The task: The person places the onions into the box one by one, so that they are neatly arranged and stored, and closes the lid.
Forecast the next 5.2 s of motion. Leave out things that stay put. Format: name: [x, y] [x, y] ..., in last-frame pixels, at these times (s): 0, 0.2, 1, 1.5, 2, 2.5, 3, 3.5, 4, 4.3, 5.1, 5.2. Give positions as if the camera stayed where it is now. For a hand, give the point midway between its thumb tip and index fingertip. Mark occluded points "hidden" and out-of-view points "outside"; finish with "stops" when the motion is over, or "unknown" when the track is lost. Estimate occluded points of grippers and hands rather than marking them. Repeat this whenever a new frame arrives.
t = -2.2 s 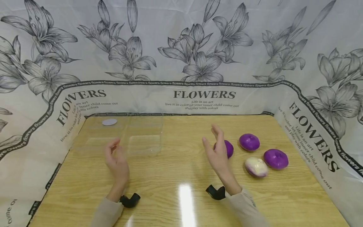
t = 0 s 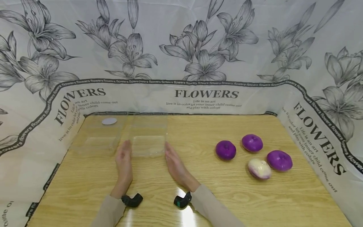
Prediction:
clear plastic clamshell box: [149, 137] [151, 137] [167, 137] [178, 137] [180, 137] [180, 138] [180, 146] [180, 151] stops
left hand: [135, 143] [137, 143] [156, 144] [168, 144] [169, 145] [168, 146] [168, 157] [170, 160] stops
right hand: [173, 147] [176, 147] [193, 147] [203, 147] [206, 147] [206, 149] [207, 158] [207, 163] [212, 156] [232, 137] [234, 142] [234, 143]

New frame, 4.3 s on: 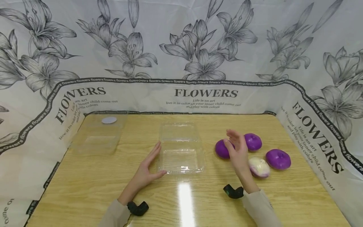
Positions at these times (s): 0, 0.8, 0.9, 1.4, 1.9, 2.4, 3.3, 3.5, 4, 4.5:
dark purple onion: [225, 149] [225, 149] [225, 149] [226, 148] [226, 147] [228, 140] [212, 132] [205, 132] [184, 138] [172, 150]
right hand: [231, 135] [233, 141] [233, 142] [231, 145] [232, 143] [233, 137] [217, 129] [210, 129] [189, 136] [178, 150]

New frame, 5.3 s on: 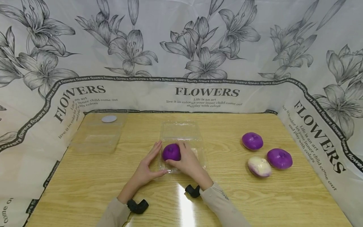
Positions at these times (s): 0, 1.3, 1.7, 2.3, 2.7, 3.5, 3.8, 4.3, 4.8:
white onion with purple tinge: [259, 166] [259, 166] [259, 166] [259, 166] [259, 166] [259, 166] [257, 166] [257, 165] [249, 158]
right hand: [177, 151] [184, 145] [203, 138] [245, 136] [266, 145] [263, 160] [261, 162] [260, 160] [252, 153]

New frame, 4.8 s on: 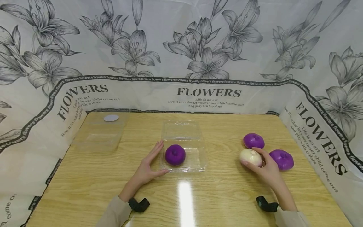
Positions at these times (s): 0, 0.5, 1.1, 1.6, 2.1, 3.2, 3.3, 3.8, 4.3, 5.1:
white onion with purple tinge: [251, 158] [241, 149] [225, 141] [211, 141] [199, 148] [192, 157] stops
right hand: [253, 154] [243, 145] [227, 138] [213, 138] [201, 146] [193, 155] [193, 155] [196, 148] [211, 131] [208, 137]

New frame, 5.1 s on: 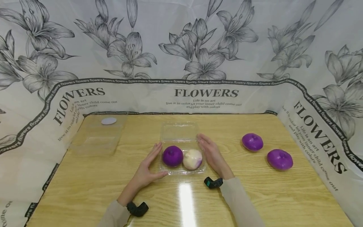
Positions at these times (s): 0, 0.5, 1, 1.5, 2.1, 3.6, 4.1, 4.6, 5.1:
right hand: [206, 138] [205, 138] [204, 137] [206, 136] [206, 137] [209, 142] [211, 151] [209, 159] [208, 168]

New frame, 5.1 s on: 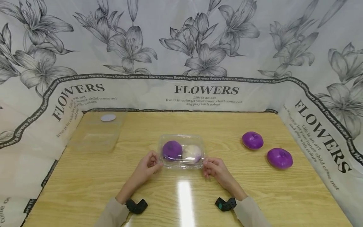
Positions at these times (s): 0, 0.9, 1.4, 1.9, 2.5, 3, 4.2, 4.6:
clear plastic clamshell box: [182, 152] [182, 152] [182, 152] [182, 151] [182, 151] [182, 150] [182, 145] [182, 136]
dark purple onion: [172, 151] [173, 150] [172, 150] [172, 149] [172, 150] [172, 149] [172, 144] [173, 136]
white onion with purple tinge: [192, 154] [193, 153] [193, 152] [192, 152] [192, 153] [192, 152] [192, 146] [191, 138]
left hand: [167, 162] [169, 166] [168, 166] [167, 166] [165, 163] [165, 152] [171, 146] [172, 138]
right hand: [209, 165] [209, 164] [208, 165] [208, 164] [212, 158] [212, 152] [207, 148] [205, 139]

